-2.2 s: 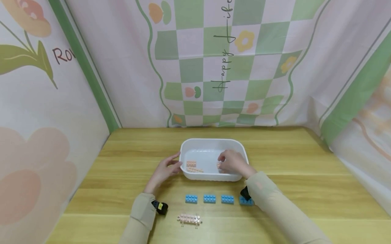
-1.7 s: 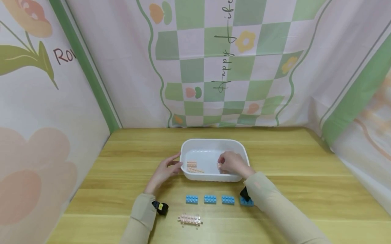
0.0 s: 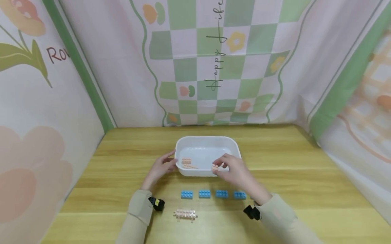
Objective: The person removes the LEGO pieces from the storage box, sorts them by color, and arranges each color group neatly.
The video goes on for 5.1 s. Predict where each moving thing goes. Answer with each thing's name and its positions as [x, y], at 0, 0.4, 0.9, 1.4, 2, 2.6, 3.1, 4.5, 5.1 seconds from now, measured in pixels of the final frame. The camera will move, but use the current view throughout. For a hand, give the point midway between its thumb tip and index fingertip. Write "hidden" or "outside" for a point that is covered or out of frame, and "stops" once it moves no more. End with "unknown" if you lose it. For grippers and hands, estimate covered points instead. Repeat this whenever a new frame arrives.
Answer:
small square pink brick: [214, 167] [214, 177] [210, 195] [207, 208] [208, 214] stops
right hand: [221, 168] [220, 179] [216, 197] [214, 211] [214, 216] [211, 214] [212, 202] [211, 159] [204, 156]

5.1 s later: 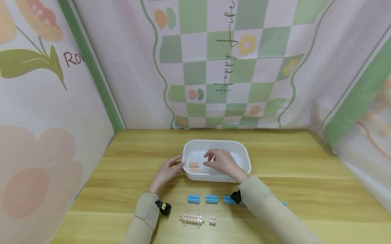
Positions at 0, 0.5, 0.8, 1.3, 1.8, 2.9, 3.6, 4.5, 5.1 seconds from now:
rectangular pink brick: [194, 165] [194, 165] [194, 165] [193, 165] [194, 165] [202, 157] [217, 180] [227, 211] [228, 219]
right hand: [213, 160] [207, 161] [205, 162] [203, 164] [204, 165] [213, 159] [228, 182] [239, 213] [239, 221]

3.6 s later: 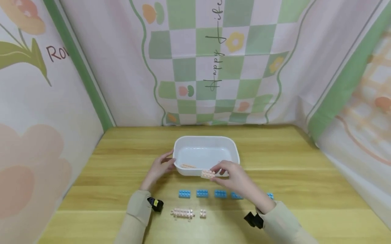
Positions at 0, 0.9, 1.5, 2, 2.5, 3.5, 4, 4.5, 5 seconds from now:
rectangular pink brick: [208, 174] [218, 204] [219, 211] stops
right hand: [218, 176] [229, 206] [229, 213] [229, 215] [229, 216] [233, 178] [218, 162] [208, 158] [199, 160]

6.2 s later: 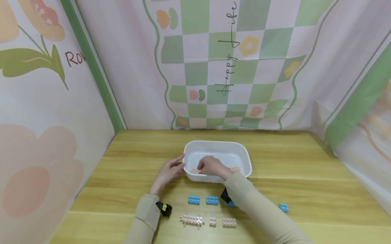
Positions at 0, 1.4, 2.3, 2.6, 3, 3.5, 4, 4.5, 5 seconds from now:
long pink piece with pegs: [197, 171] [210, 165] [244, 202] [248, 212] [252, 220] [255, 225] stops
right hand: [207, 172] [217, 167] [253, 205] [258, 215] [262, 223] [265, 229] [262, 230] [263, 230] [265, 206]

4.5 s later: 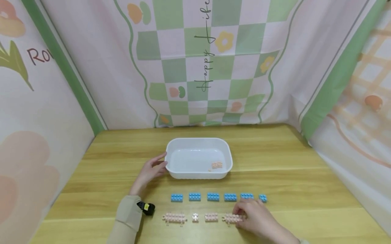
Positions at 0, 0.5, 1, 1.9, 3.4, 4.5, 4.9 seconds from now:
small square pink brick: [214, 165] [214, 165] [214, 165] hidden [211, 164] [231, 175] [247, 186]
right hand: [243, 222] [244, 199] [232, 167] [220, 161] [220, 164] [237, 176] [253, 188]

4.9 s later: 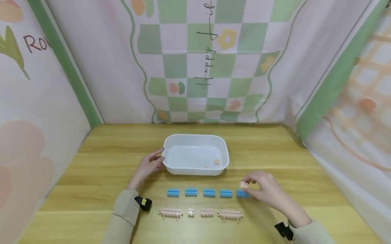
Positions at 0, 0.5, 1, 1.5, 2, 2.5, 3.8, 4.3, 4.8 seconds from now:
small square pink brick: [244, 184] [252, 197] [252, 206] [252, 213] stops
right hand: [250, 187] [258, 199] [258, 208] [258, 214] [258, 216] [257, 216] [234, 158] [223, 154] [222, 158]

